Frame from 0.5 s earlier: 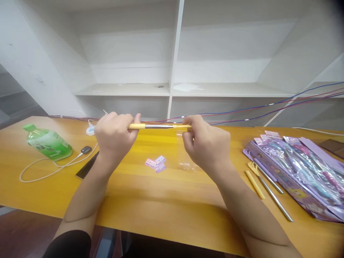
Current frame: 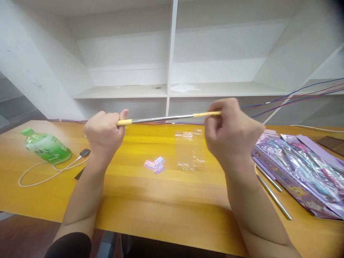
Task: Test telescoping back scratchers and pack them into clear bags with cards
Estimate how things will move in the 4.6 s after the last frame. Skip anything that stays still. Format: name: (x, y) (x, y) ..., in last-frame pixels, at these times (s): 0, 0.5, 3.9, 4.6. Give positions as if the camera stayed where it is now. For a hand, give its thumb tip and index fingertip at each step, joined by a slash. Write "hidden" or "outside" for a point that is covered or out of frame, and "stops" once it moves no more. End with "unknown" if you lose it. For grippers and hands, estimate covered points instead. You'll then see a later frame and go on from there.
yellow telescoping back scratcher: (164, 118) (172, 110) (185, 117) (185, 121)
left hand: (125, 113)/(112, 131) (112, 108)/(103, 127) (99, 112)/(84, 129) (118, 118)/(107, 134)
right hand: (216, 116)/(210, 111) (242, 107)/(232, 100) unknown

